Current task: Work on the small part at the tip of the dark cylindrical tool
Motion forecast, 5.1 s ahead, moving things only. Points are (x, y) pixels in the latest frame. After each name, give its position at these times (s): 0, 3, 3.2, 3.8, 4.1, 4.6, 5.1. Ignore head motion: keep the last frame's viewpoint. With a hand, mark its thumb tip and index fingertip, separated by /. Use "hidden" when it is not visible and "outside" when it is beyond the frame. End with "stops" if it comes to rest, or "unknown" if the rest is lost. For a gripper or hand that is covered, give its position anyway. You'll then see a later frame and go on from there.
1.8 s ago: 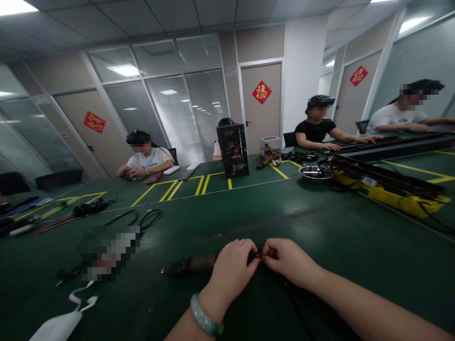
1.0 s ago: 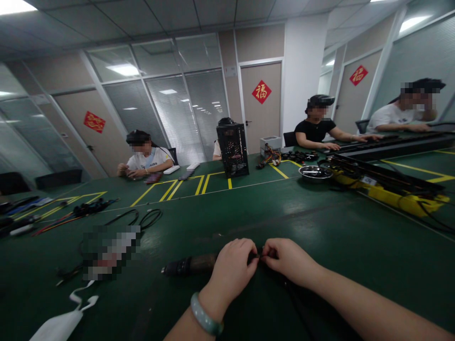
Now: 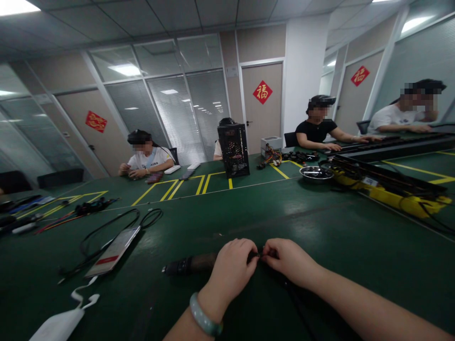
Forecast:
dark cylindrical electric screwdriver with cord: (213, 261) hidden (350, 228) (221, 248) (220, 249) (213, 253) (213, 255)
left hand: (255, 258)/(257, 254) (265, 273)/(270, 261) (265, 268)/(266, 252) (250, 242)/(247, 227) (257, 256)/(255, 232) (248, 253)/(249, 234) (253, 252)/(257, 239)

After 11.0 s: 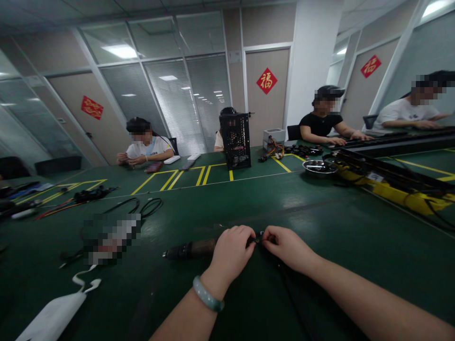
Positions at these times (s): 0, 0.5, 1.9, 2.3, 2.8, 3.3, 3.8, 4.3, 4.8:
dark cylindrical electric screwdriver with cord: (213, 247) (212, 247) (212, 247) (211, 249) (209, 256) (213, 253) stops

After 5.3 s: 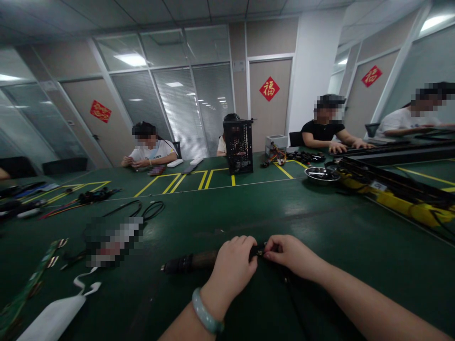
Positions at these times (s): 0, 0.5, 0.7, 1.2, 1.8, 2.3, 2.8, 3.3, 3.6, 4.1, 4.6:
left hand: (254, 257)/(256, 249) (257, 253)/(259, 249) (258, 253)/(261, 249) (258, 253)/(261, 250) (257, 253)/(260, 248) (257, 253)/(260, 249) (256, 254)/(254, 246) (255, 257)/(248, 243) (255, 256)/(251, 239) (253, 254)/(258, 245) (256, 253)/(260, 249)

